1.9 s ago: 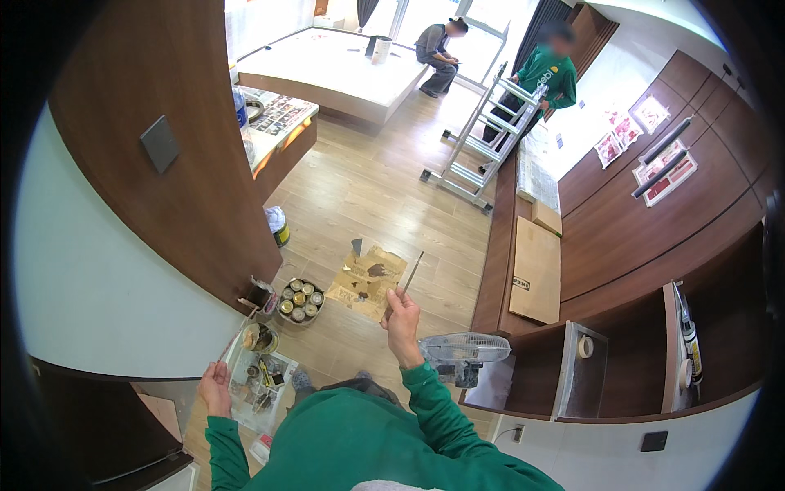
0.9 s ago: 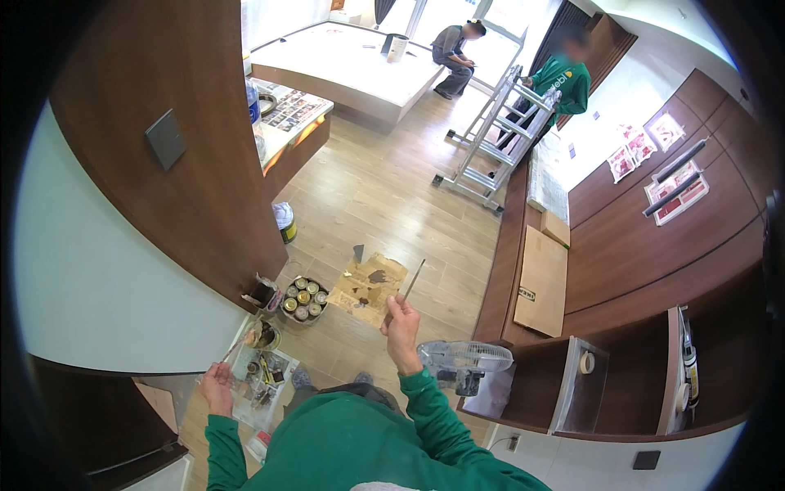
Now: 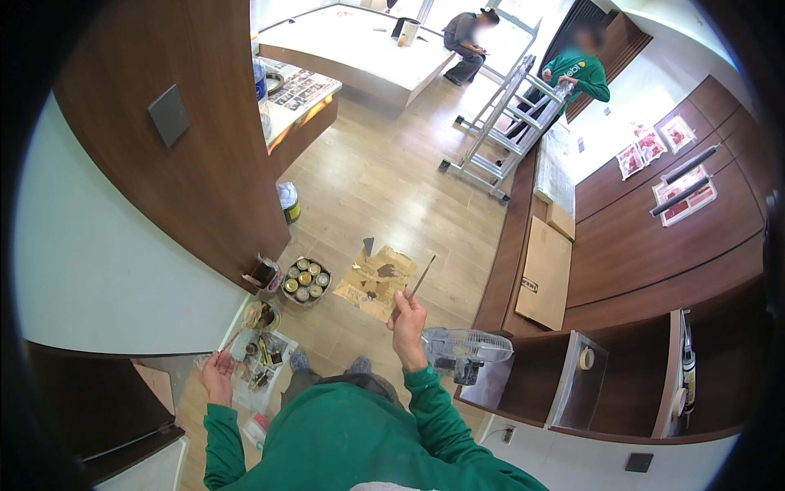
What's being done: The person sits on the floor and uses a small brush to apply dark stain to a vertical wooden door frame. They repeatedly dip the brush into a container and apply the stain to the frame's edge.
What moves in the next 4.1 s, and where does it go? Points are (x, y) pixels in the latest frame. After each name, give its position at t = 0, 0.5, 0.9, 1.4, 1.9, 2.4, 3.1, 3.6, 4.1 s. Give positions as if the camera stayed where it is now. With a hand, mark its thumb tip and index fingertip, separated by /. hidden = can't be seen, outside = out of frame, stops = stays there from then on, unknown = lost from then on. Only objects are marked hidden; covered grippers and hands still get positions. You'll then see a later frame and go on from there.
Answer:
stained tan sandpaper sheet: (375, 281) (372, 296) (367, 308) (367, 333) (362, 334) (353, 321) (329, 308) (325, 313) (311, 317)
long thin wooden paintbrush: (415, 288) (411, 297) (402, 309) (401, 331) (397, 332) (386, 322) (388, 311) (402, 310) (406, 351)
slim pale stirring stick: (233, 338) (234, 318) (252, 312) (271, 306) (275, 296) (273, 291) hidden hidden hidden
left hand: (213, 353)/(216, 351) (228, 361)/(232, 359) (253, 354)/(255, 353) (255, 343)/(260, 342) (247, 334)/(250, 334) (291, 395)/(288, 397) (273, 295)/(305, 289) (294, 310)/(310, 302) (277, 307)/(293, 295)
right hand: (398, 290)/(394, 293) (395, 300)/(392, 303) (388, 313)/(384, 312) (387, 334)/(384, 336) (383, 336)/(380, 339) (373, 324)/(371, 326) (366, 317)/(360, 315) (395, 329)/(382, 312) (420, 385)/(415, 358)

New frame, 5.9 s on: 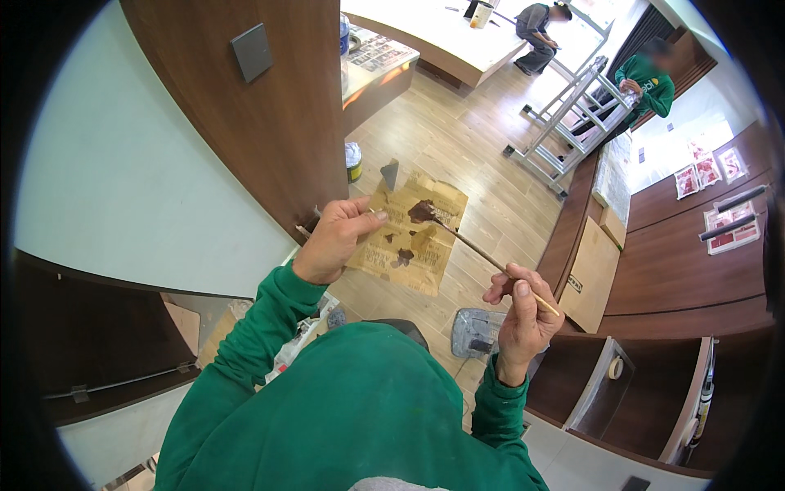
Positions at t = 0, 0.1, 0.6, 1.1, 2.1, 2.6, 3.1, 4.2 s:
long thin wooden paintbrush: (491, 260) (487, 256) (478, 262) (486, 265) (485, 264) (474, 269) (485, 259) (478, 262)
right hand: (517, 281)/(509, 263) (514, 278)/(506, 261) (499, 278)/(492, 263) (507, 288)/(498, 273) (496, 288)/(488, 272) (496, 283)/(486, 268) (500, 283)/(490, 269) (499, 273)/(488, 259)

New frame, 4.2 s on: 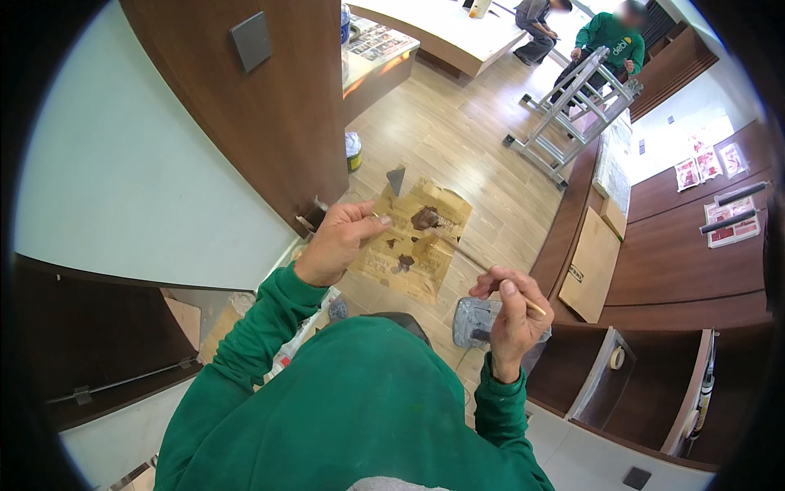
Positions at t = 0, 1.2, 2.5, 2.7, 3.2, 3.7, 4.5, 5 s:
stained tan sandpaper sheet: (411, 237) (358, 241) (405, 343) (382, 361) (273, 404) (206, 455) (179, 450) (170, 433)
long thin wooden paintbrush: (486, 269) (413, 271) (480, 350) (471, 358) (353, 409) (265, 447) (226, 439) (231, 417)
left hand: (386, 219)/(403, 208) (335, 220)/(356, 217) (376, 334)/(389, 320) (349, 355)/(364, 339) (246, 409)/(254, 387) (196, 464)/(201, 443) (182, 463)/(177, 446) (176, 450)/(172, 434)
right hand: (507, 280)/(496, 265) (445, 278)/(432, 266) (504, 358)/(487, 347) (513, 371)/(494, 359) (408, 422)/(384, 413) (305, 465)/(284, 457) (250, 449)/(234, 448) (258, 428)/(243, 423)

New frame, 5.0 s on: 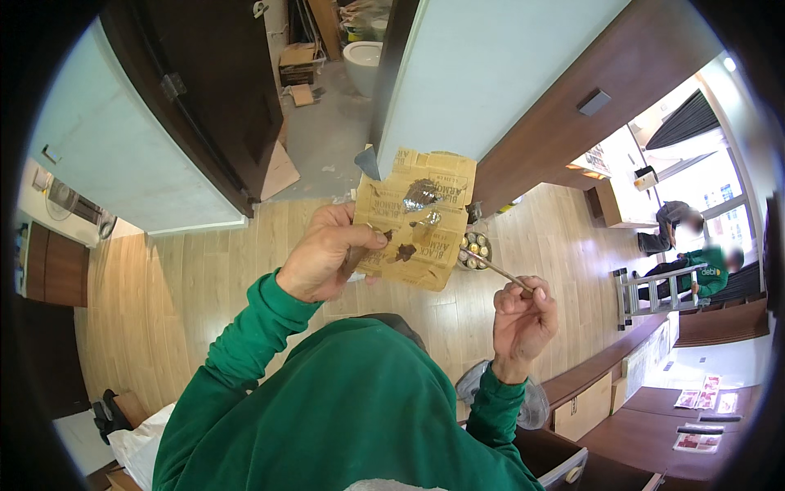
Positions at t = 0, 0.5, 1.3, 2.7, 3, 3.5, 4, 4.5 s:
stained tan sandpaper sheet: (415, 218) (394, 202) (342, 184) (224, 87) (266, 56) (325, 29) (357, 21) (357, 10)
long thin wooden paintbrush: (498, 270) (478, 252) (445, 229) (270, 105) (292, 67) (345, 40) (362, 32) (342, 13)
left hand: (380, 237)/(396, 221) (363, 226)/(379, 206) (320, 209)/(333, 195) (209, 95)/(219, 90) (250, 60)/(260, 57) (308, 29)/(321, 25) (342, 18)/(354, 18) (348, 6)/(360, 9)
right hand: (545, 292)/(532, 281) (523, 279)/(513, 264) (491, 259)/(482, 247) (277, 106)/(283, 104) (293, 68)/(299, 67) (346, 42)/(349, 42) (360, 31)/(365, 34) (337, 11)/(343, 13)

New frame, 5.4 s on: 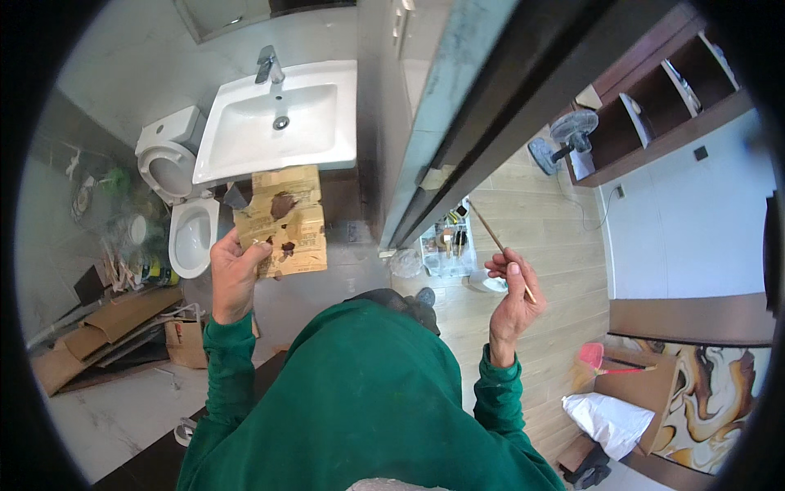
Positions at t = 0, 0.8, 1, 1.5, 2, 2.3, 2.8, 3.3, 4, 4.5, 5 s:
long thin wooden paintbrush: (500, 248) (462, 224) (458, 220) (456, 214) (455, 213) (457, 214) (455, 216) (458, 215) (457, 211) (461, 210) (464, 213)
left hand: (265, 242)/(269, 220) (265, 250)/(264, 226) (260, 249)/(260, 225) (264, 257)/(265, 231) (267, 254)/(267, 230) (269, 254)/(270, 229) (273, 252)/(272, 228) stops
right hand: (510, 265)/(506, 251) (453, 247)/(462, 230) (449, 241)/(458, 224) (447, 233)/(456, 216) (447, 232)/(454, 215) (449, 234)/(456, 217) (447, 236)/(454, 219) (450, 234)/(457, 218) (451, 231)/(457, 214) (454, 232)/(461, 215) (457, 237)/(463, 220)

